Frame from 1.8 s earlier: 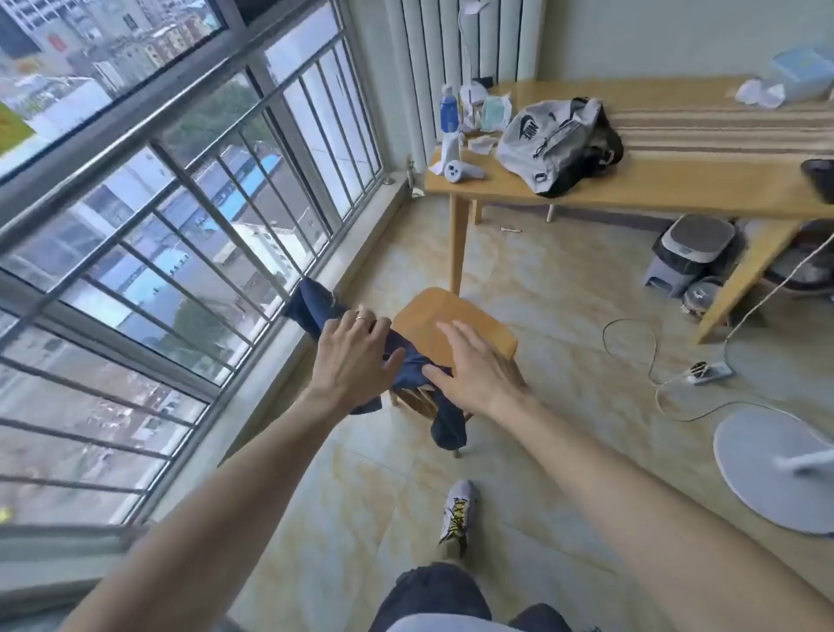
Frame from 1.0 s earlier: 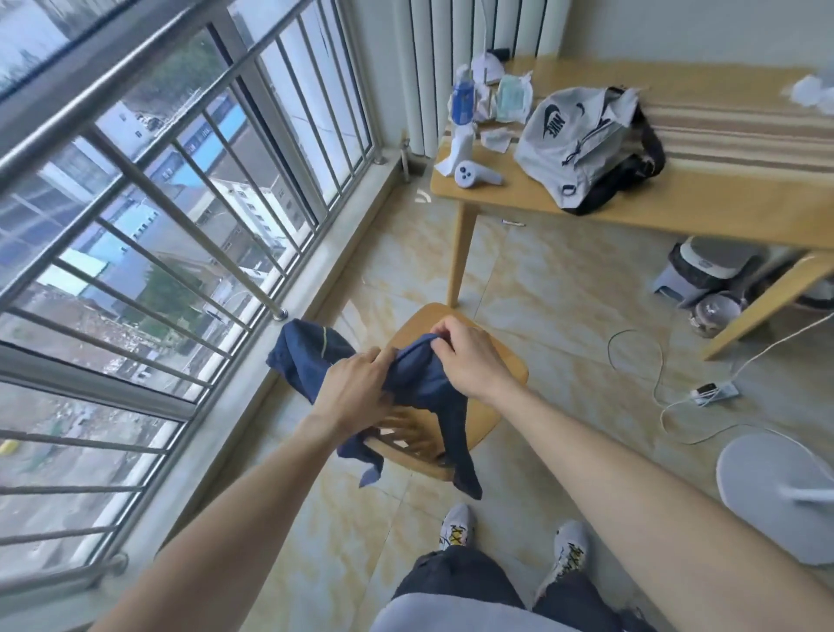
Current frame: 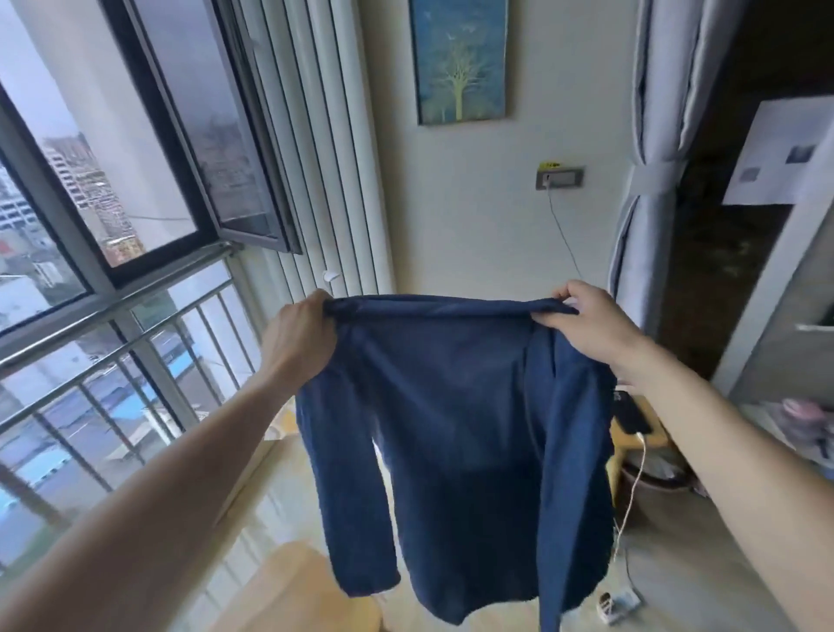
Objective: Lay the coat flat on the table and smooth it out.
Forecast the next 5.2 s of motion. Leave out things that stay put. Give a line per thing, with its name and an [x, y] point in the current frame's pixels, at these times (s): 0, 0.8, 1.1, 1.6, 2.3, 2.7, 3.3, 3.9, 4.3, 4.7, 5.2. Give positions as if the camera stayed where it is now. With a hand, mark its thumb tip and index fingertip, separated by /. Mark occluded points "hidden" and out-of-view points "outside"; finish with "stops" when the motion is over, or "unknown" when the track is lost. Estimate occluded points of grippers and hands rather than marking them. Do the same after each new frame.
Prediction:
navy blue jacket: [463, 443] [422, 326] [408, 318] [432, 293] [495, 335] [496, 318] [529, 291] [546, 302] [547, 321] [509, 325] [475, 341]
left hand: [318, 315]/[327, 309] [420, 242]/[433, 236] [414, 206]/[409, 218] [430, 206]/[413, 216] [464, 264]/[469, 252] [471, 260]/[475, 250] [459, 217]/[482, 187] [474, 200]/[471, 205] [481, 258]/[445, 269] [434, 250]/[421, 251] [432, 284]/[427, 287]
right hand: [532, 314]/[544, 316] [423, 282]/[448, 229] [474, 254]/[476, 249] [515, 155]/[505, 159] [541, 241]/[541, 252] [536, 254]/[528, 255] [578, 209]/[562, 198] [598, 207]/[614, 208] [590, 236]/[607, 242] [575, 231]/[584, 230] [525, 279]/[528, 282]

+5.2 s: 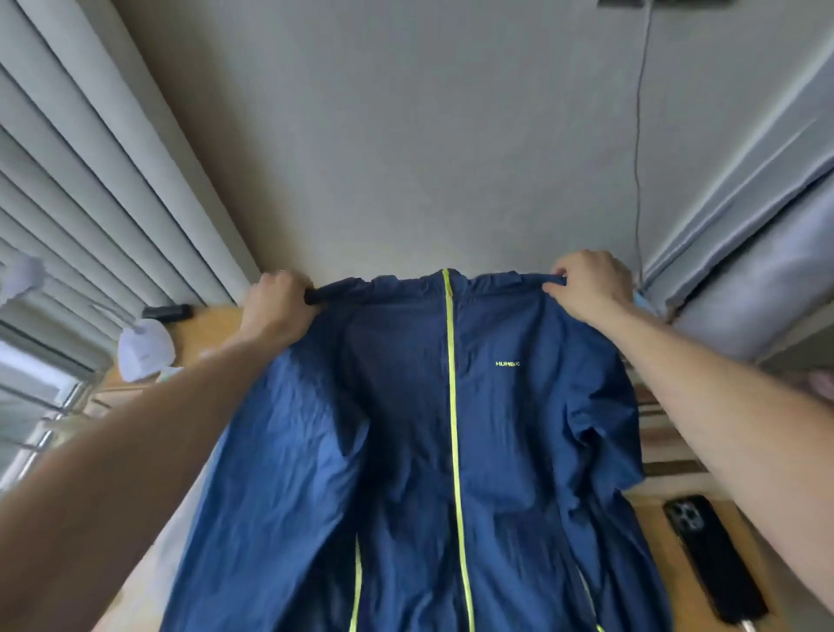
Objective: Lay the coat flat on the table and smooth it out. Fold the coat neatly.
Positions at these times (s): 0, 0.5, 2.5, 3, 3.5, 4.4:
navy blue jacket: [437, 482] [439, 449] [460, 468] [443, 461] [426, 453] [442, 449]
left hand: [316, 304]/[303, 313] [412, 389]/[404, 376] [497, 466]/[488, 431] unknown
right hand: [547, 287]/[553, 290] [465, 400]/[472, 384] [684, 362]/[694, 339] unknown

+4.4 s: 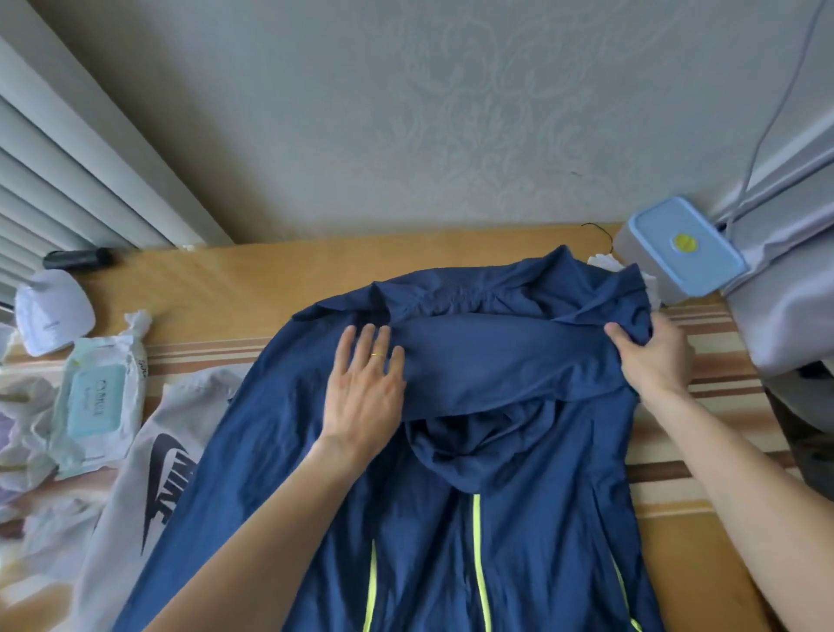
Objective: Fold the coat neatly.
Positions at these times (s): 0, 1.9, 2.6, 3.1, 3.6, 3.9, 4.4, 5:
navy blue jacket: [450, 450] [517, 466] [520, 429] [508, 448] [515, 495] [528, 527] [569, 606] outside
left hand: [391, 377]/[390, 343] [374, 290]/[373, 278] [370, 384]/[396, 325] [425, 414]/[439, 371] [414, 606]/[403, 541] outside outside outside
right hand: [610, 325]/[627, 337] [543, 351]/[540, 339] [695, 336]/[695, 348] [577, 406]/[587, 372] [593, 621]/[599, 561] outside outside outside

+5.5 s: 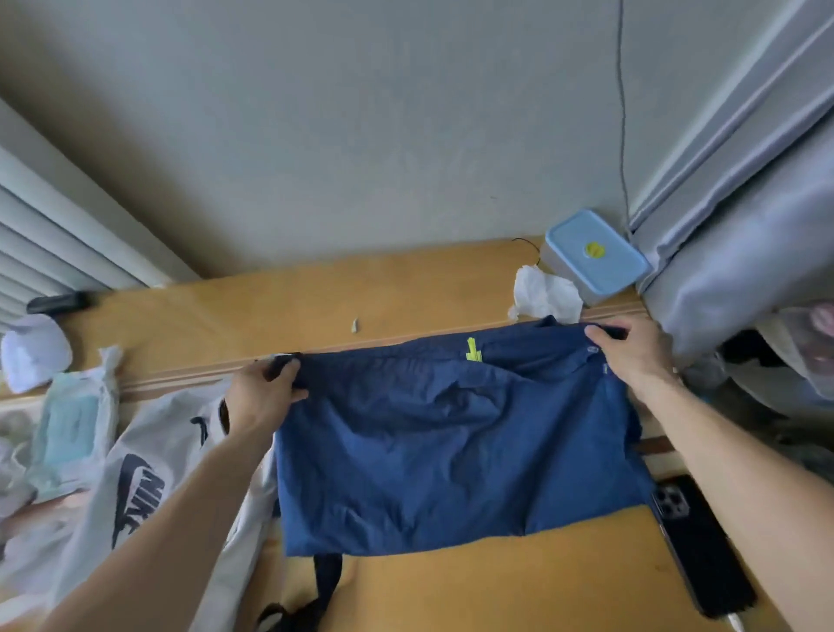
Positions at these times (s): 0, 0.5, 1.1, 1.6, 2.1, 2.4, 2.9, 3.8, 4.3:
navy blue jacket: [456, 440] [459, 431] [467, 422] [481, 416] [549, 407] [537, 415] [537, 422] [504, 486] [511, 481]
left hand: [294, 363]/[300, 369] [323, 370]/[327, 371] [338, 502]/[309, 525] [402, 456]/[391, 446] [592, 476]/[577, 448] [520, 448]/[521, 406] [466, 493]/[501, 458] [439, 464]/[407, 478] [443, 464]/[426, 481]
right hand: [590, 327]/[591, 330] [543, 338]/[554, 347] [434, 431]/[443, 392] [444, 425]/[444, 391] [698, 431]/[671, 420] [556, 440]/[551, 402] [550, 453]/[549, 414] [531, 478]/[551, 487] [493, 496]/[494, 483]

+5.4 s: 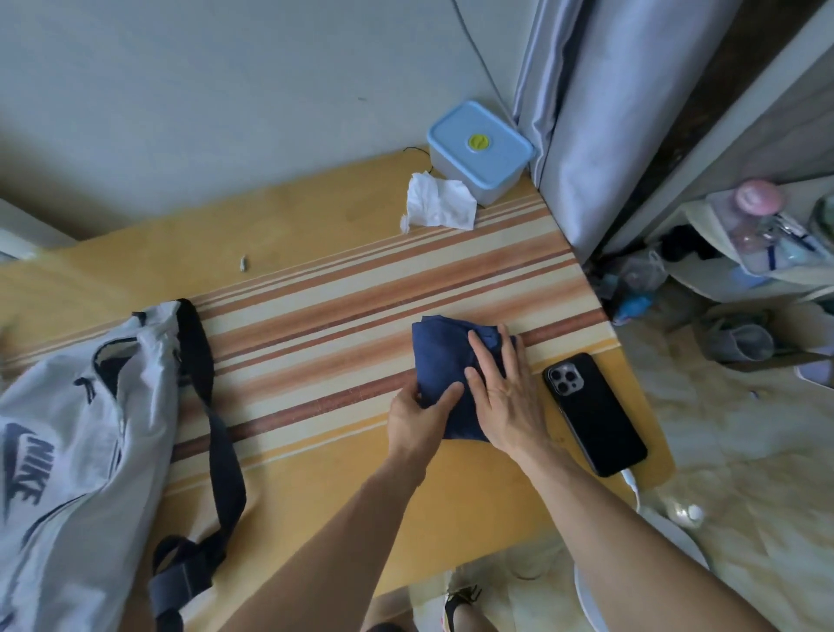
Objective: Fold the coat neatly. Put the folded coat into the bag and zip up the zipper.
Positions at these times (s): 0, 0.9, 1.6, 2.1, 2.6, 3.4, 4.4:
navy blue jacket: [463, 374] [102, 463] [97, 457] hidden hidden hidden hidden
light gray Nike waist bag: [78, 469] [78, 469] [46, 494] [17, 501] [61, 492] [8, 502] [78, 479]
left hand: [458, 384]/[436, 380] outside outside outside outside outside outside
right hand: [471, 371]/[474, 336] [96, 445]/[129, 398] [84, 437]/[128, 396] [7, 498]/[49, 456] [100, 523]/[97, 526] outside [76, 298]/[114, 310]

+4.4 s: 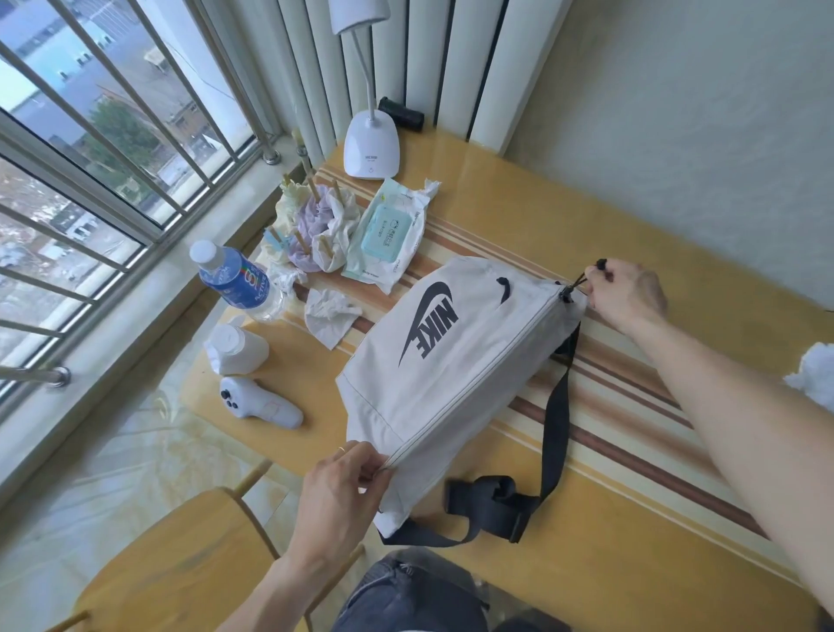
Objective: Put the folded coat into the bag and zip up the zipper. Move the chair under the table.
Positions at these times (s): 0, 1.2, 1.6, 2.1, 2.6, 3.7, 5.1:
wooden spindle-back chair: [176, 571] [176, 571] [176, 571] outside outside outside outside
left hand: [388, 470]/[380, 480] outside outside outside outside outside [200, 628]/[203, 620]
right hand: [592, 266]/[593, 287] outside outside outside outside outside outside

